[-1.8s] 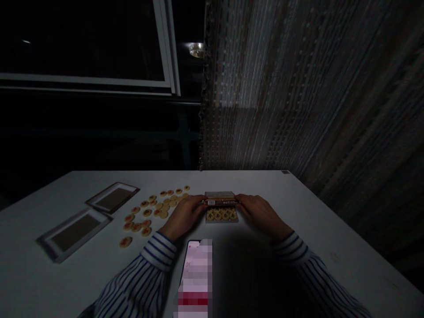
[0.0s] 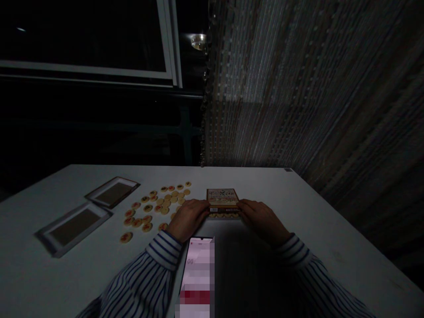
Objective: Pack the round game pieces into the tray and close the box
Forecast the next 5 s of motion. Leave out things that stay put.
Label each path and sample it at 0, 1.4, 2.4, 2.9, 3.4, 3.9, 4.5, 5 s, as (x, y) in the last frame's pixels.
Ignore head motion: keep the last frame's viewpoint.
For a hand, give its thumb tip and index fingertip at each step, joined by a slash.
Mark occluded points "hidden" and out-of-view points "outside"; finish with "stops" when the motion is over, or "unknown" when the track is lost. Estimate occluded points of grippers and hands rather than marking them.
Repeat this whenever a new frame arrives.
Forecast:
left hand: (209, 213)/(215, 206) (208, 215)/(214, 210) (209, 216)/(213, 209) (211, 217)/(215, 210) (212, 218)/(216, 213) (212, 219)/(215, 215) (212, 219)/(216, 217) (218, 214)/(216, 213)
right hand: (242, 213)/(238, 206) (241, 216)/(238, 212) (241, 217)/(238, 212) (240, 218)/(236, 211) (240, 219)/(235, 214) (240, 220)/(235, 215) (222, 220)/(219, 217) (232, 220)/(229, 218)

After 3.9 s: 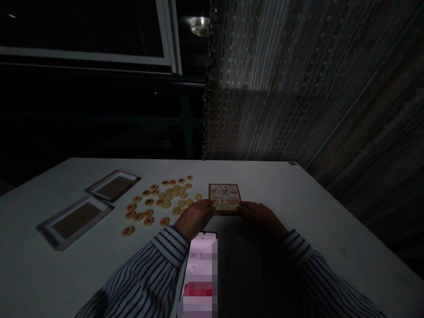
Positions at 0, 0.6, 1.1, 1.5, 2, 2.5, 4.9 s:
left hand: (214, 214)/(218, 210) (215, 213)/(219, 211) (221, 209)/(219, 208) (223, 203)/(223, 192) (221, 200)/(222, 192) (221, 197)/(222, 187) unknown
right hand: (243, 214)/(238, 210) (225, 214)/(221, 211) (235, 214)/(232, 212) (235, 212)/(233, 210) (226, 195)/(221, 187) (228, 196)/(226, 185) (239, 195)/(237, 193)

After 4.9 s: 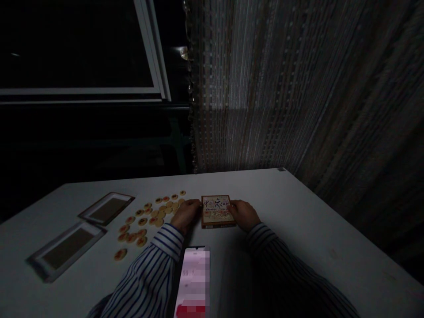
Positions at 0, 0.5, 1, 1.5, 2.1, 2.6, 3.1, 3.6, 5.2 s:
printed Chinese chess box lid: (217, 209) (217, 209) (217, 209) (217, 208) (217, 208) (217, 206) (217, 204) (217, 204) (223, 197)

